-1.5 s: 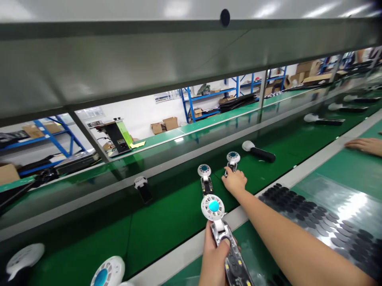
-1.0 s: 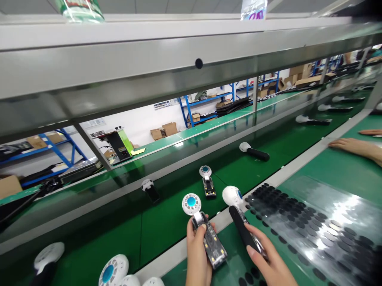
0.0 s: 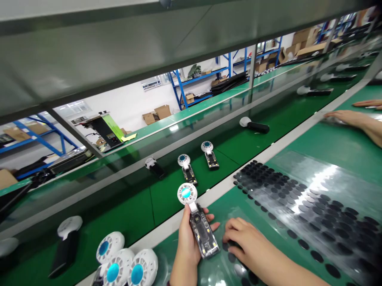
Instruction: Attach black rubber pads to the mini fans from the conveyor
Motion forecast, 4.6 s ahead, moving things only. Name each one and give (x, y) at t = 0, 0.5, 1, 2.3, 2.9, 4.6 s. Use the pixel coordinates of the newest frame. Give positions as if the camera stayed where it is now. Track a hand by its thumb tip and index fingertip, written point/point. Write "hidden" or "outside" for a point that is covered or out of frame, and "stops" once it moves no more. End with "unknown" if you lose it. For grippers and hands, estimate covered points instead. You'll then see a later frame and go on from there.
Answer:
mini fan with white head: (198, 220) (201, 224) (203, 225) (205, 225) (208, 223) (179, 164)
mini fan with soccer-ball head: (154, 167) (154, 167) (154, 167) (154, 167) (154, 167) (204, 135)
left hand: (188, 205)/(202, 211) (191, 206)/(200, 213) (195, 205)/(199, 202) (207, 214)/(200, 206) (212, 218)/(204, 204) (206, 144)/(201, 139)
right hand: (234, 250)/(224, 249) (231, 244)/(233, 253) (210, 217)/(213, 225) (210, 217)/(206, 205) (227, 205)/(225, 204) unknown

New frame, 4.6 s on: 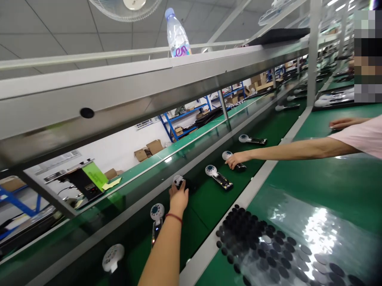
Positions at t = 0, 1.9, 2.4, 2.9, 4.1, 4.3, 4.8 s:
mini fan with white head: (156, 222) (168, 224) (181, 213) stops
mini fan with soccer-ball head: (179, 184) hidden outside outside outside outside outside

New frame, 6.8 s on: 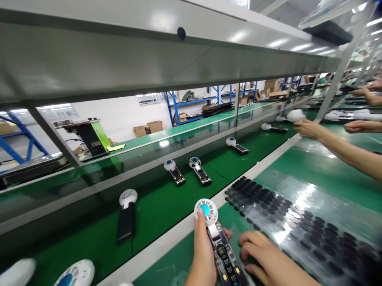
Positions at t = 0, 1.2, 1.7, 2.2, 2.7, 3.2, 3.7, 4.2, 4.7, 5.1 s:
mini fan with white head: (175, 172) (175, 172) (193, 162) (203, 170) (222, 236) (232, 247) (231, 245) (232, 246) (229, 243) (218, 236)
round black rubber pad: hidden hidden hidden hidden hidden hidden hidden hidden (232, 258) (222, 246)
right hand: (252, 269)/(242, 267) (229, 212)/(234, 220) (191, 168)/(192, 166) (203, 178)/(204, 178) (243, 250)/(250, 260) (236, 249)/(239, 257) (236, 253)/(239, 263) (239, 256)/(239, 264) (237, 253)/(228, 226) (223, 191)/(221, 178)

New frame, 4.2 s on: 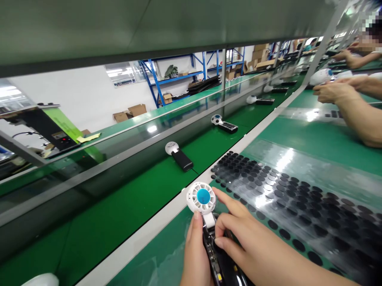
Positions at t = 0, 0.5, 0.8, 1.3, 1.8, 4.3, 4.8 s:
mini fan with white head: (213, 237) (209, 235) (198, 225) (190, 222) (192, 221) hidden hidden
mini fan with white head and black handle: (178, 156) (178, 156) (178, 156) (189, 144) (253, 202) hidden hidden
round black rubber pad: hidden (215, 242) (206, 228) hidden hidden hidden hidden
left hand: (199, 211)/(210, 206) (194, 209)/(204, 205) (194, 211)/(189, 203) (197, 216)/(187, 198) (194, 206)/(174, 189) unknown
right hand: (223, 237)/(222, 246) (221, 235)/(211, 208) (207, 169)/(205, 156) (192, 149)/(194, 145) (247, 198)/(238, 191) (113, 202)/(112, 194) (78, 207)/(83, 203)

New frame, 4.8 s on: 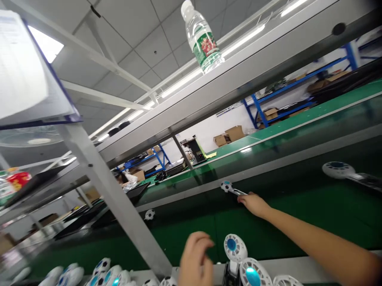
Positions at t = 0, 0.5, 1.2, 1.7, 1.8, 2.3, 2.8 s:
mini fan with soccer-ball head: (235, 191) hidden hidden outside outside outside outside
left hand: (217, 254)/(225, 247) (362, 229)/outside outside outside outside outside outside

